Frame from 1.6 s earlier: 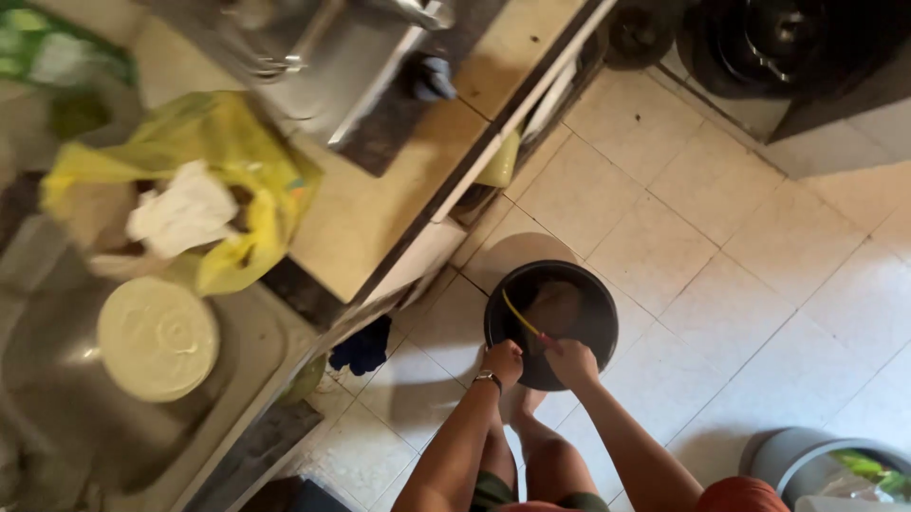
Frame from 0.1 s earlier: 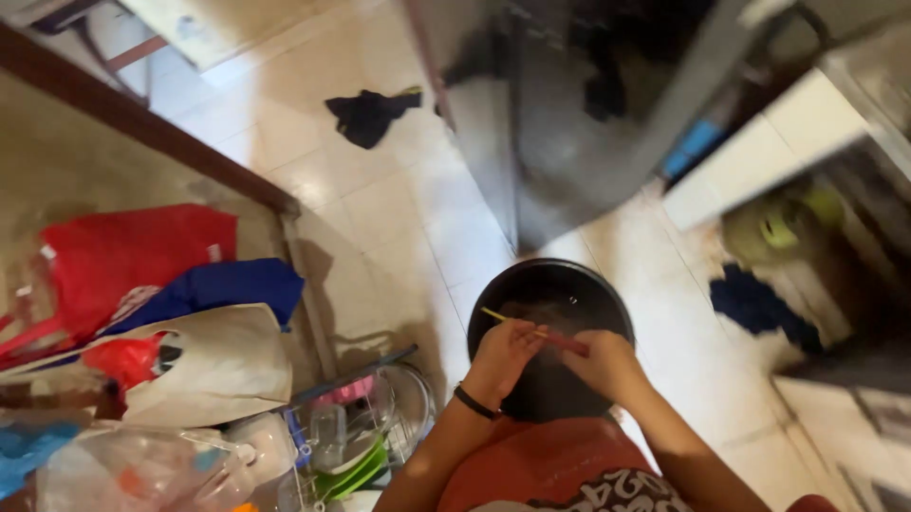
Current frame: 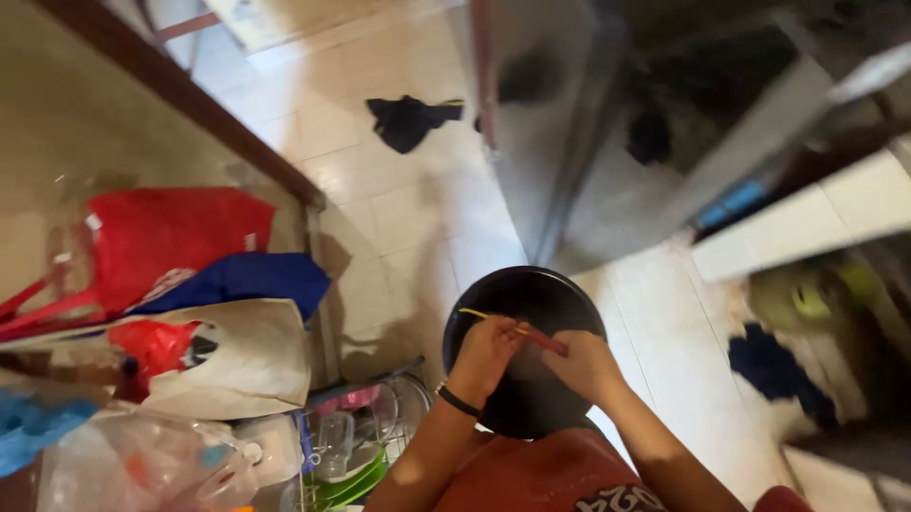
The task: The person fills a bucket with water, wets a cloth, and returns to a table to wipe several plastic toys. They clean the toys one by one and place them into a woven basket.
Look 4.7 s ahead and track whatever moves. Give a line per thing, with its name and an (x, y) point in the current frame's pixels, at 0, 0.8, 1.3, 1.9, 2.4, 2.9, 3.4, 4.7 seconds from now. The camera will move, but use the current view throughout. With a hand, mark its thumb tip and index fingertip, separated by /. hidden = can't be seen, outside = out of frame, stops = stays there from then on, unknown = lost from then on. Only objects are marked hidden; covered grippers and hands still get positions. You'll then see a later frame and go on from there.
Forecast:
black bucket with yellow handle: (524, 350) (320, 100) outside outside outside outside outside outside
pale pink cloth: hidden (336, 119) outside outside outside outside outside hidden
left hand: (512, 322)/(514, 326) (299, 94)/(302, 99) outside outside outside outside outside outside
right hand: (546, 357)/(553, 358) (332, 99)/(342, 101) outside outside outside outside outside outside

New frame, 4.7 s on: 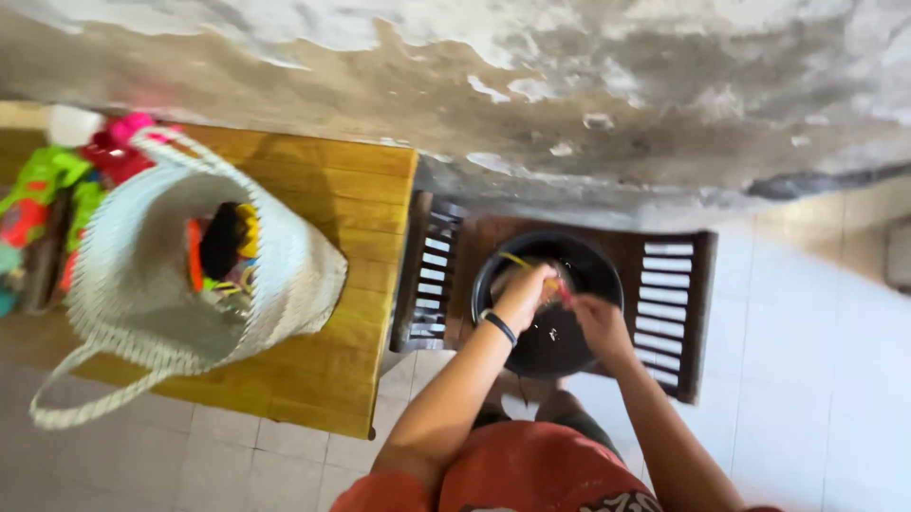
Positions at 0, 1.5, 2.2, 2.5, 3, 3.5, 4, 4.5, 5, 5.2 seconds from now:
black bucket with yellow handle: (547, 303) (528, 300) stops
pale pink cloth: hidden (541, 296) (531, 296) (531, 299) (527, 304) (523, 310) (526, 312) (540, 304) (532, 302) (529, 303)
left hand: (560, 268)/(554, 271) (522, 324)/(521, 321) (520, 327)/(522, 324) (522, 325)/(523, 323) (518, 332)/(518, 332) (529, 303)/(535, 311) (530, 295)/(538, 312) (552, 308)/(549, 311) (537, 326)/(534, 330) (527, 329)/(527, 334)
right hand: (573, 301)/(569, 300) (548, 293)/(551, 290) (533, 301)/(533, 297) (550, 313)/(548, 302) (517, 311)/(517, 312) (542, 311)/(546, 299) (527, 327)/(527, 313) (542, 283)/(537, 291) (513, 291)/(521, 297) (512, 290)/(521, 306)

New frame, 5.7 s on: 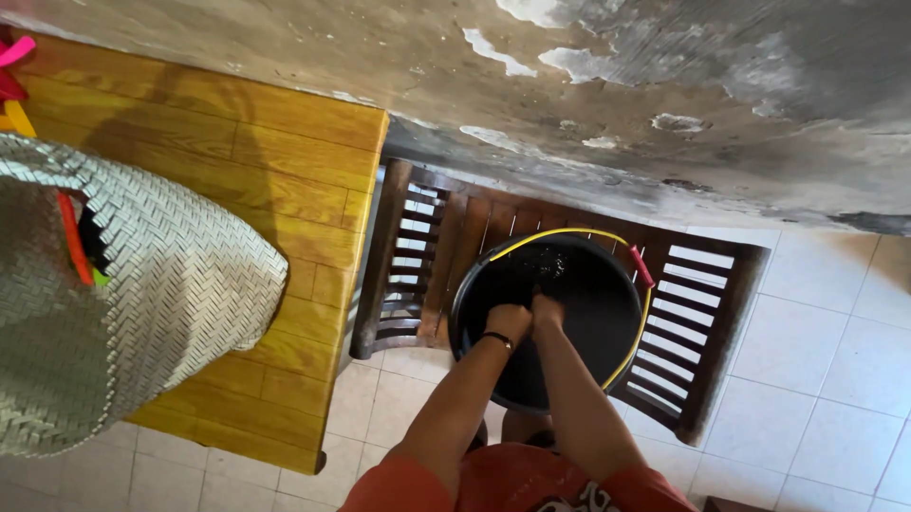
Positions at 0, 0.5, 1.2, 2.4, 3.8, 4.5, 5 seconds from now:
pale pink cloth: (532, 302) (523, 307) (543, 261) (533, 353) outside (42, 306) outside
left hand: (515, 317)/(515, 329) (542, 314)/(545, 291) (532, 285)/(536, 271) (527, 354)/(521, 352) outside outside/(0, 291) outside
right hand: (540, 311)/(537, 298) (523, 306)/(528, 286) (547, 266)/(543, 252) (533, 347)/(522, 332) outside (58, 280)/(71, 263) outside/(18, 270)

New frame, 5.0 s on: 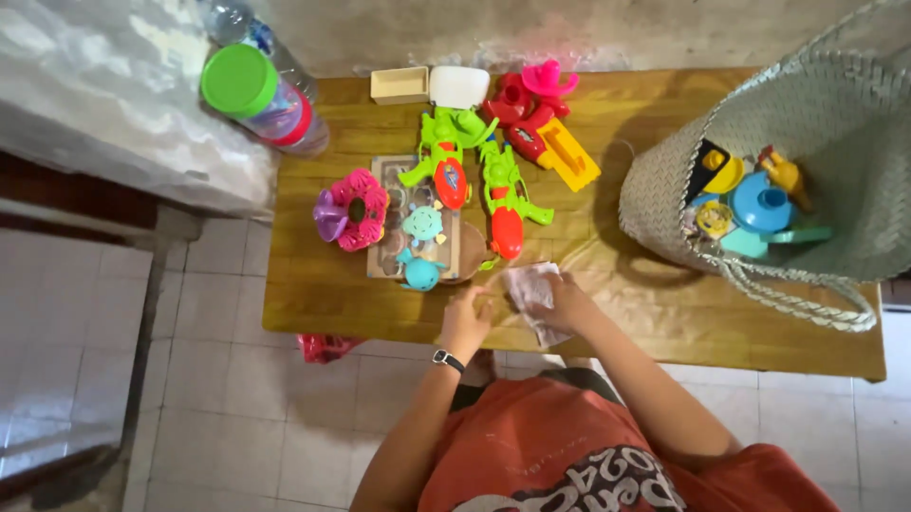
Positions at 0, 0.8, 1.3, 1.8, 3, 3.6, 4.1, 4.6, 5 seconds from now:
pale pink cloth: (537, 299) (702, 339) (775, 225) (777, 232) (537, 330) (516, 351) (818, 289) (778, 215) (811, 127)
woven basket with handles: (776, 178) (814, 176) (789, 79) (759, 56) (684, 87) (624, 170) (727, 158) (774, 87) (763, 86)
left hand: (490, 303)/(488, 293) (730, 210)/(700, 195) (758, 120)/(699, 145) (690, 108)/(628, 147) (636, 121)/(590, 159) (597, 203)/(559, 229) (682, 182)/(642, 211) (743, 127)/(707, 159) (707, 124)/(683, 146)
right hand: (532, 309)/(544, 279) (707, 344)/(713, 324) (761, 222)/(776, 218) (779, 258)/(779, 228) (537, 340)/(527, 327) (572, 372)/(572, 358) (802, 284)/(811, 283) (785, 225)/(773, 207) (775, 133)/(794, 95)

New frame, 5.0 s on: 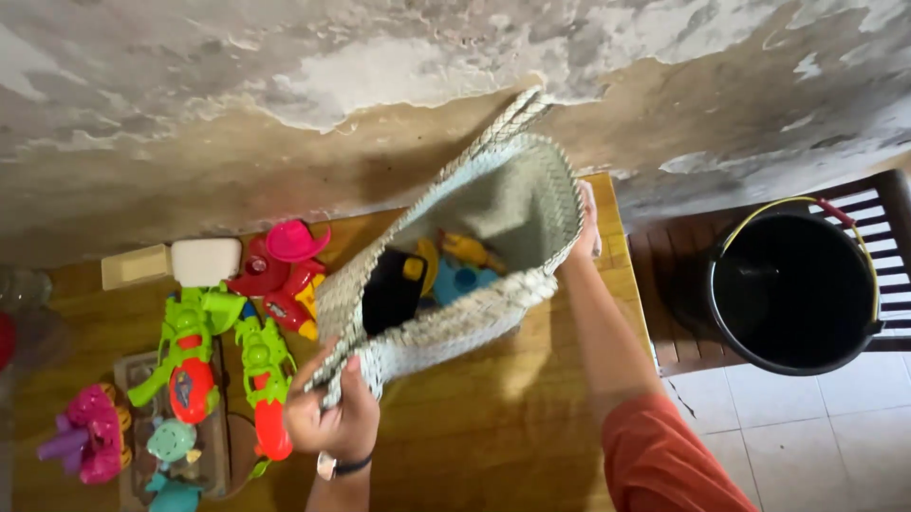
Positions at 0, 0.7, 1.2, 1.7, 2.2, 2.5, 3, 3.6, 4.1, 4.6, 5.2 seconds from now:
pale pink cloth: (589, 220) hidden hidden outside outside outside (413, 488) (422, 453) (352, 474) (347, 470) (365, 419)
woven basket with handles: (455, 263) (517, 316) (473, 277) stops
green and orange water gun: (265, 381) (265, 381) (265, 381) (265, 381) (265, 381) (265, 381) (265, 381) (265, 381) (265, 381) (263, 375) (267, 466)
left hand: (356, 364)/(333, 395) (442, 407)/(404, 406) (502, 498)/(502, 454) outside/(429, 501) outside outside outside/(342, 511) (352, 464)/(356, 455) (310, 508)/(320, 506) (305, 415)/(270, 402) (283, 489)/(287, 463)
right hand: (560, 230)/(568, 190) (550, 433)/(573, 419) (580, 316)/(576, 314) (467, 507)/(467, 473) outside outside (501, 509)/outside (466, 463)/(494, 449) outside/(328, 475) (357, 486)/(360, 464) (366, 428)/(386, 402)

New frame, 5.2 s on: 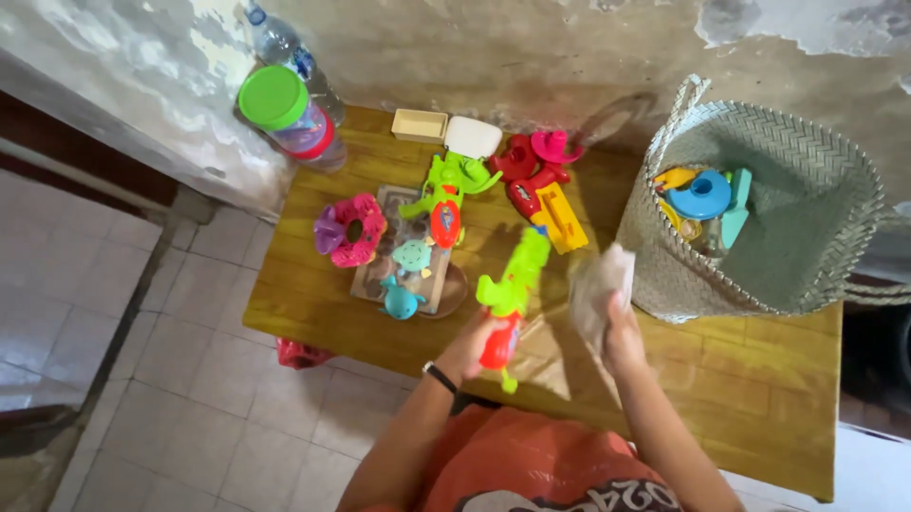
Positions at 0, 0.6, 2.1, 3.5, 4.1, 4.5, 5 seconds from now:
pale pink cloth: (602, 293) (557, 254) (627, 297) (764, 200) (633, 268) (516, 292) (604, 237)
green and orange water gun: (512, 296) (518, 291) (564, 244) (626, 302) (560, 248) (515, 210) (527, 207)
left hand: (515, 320)/(509, 308) (500, 307)/(520, 318) (530, 301)/(538, 262) (573, 381)/(576, 304) (556, 320)/(535, 268) (511, 269)/(527, 261) (545, 279)/(524, 230)
right hand: (617, 292)/(614, 291) (592, 267)/(569, 245) (650, 294)/(621, 280) (764, 234)/(740, 199) (649, 291)/(639, 284) (549, 322)/(515, 293) (594, 285)/(583, 264)

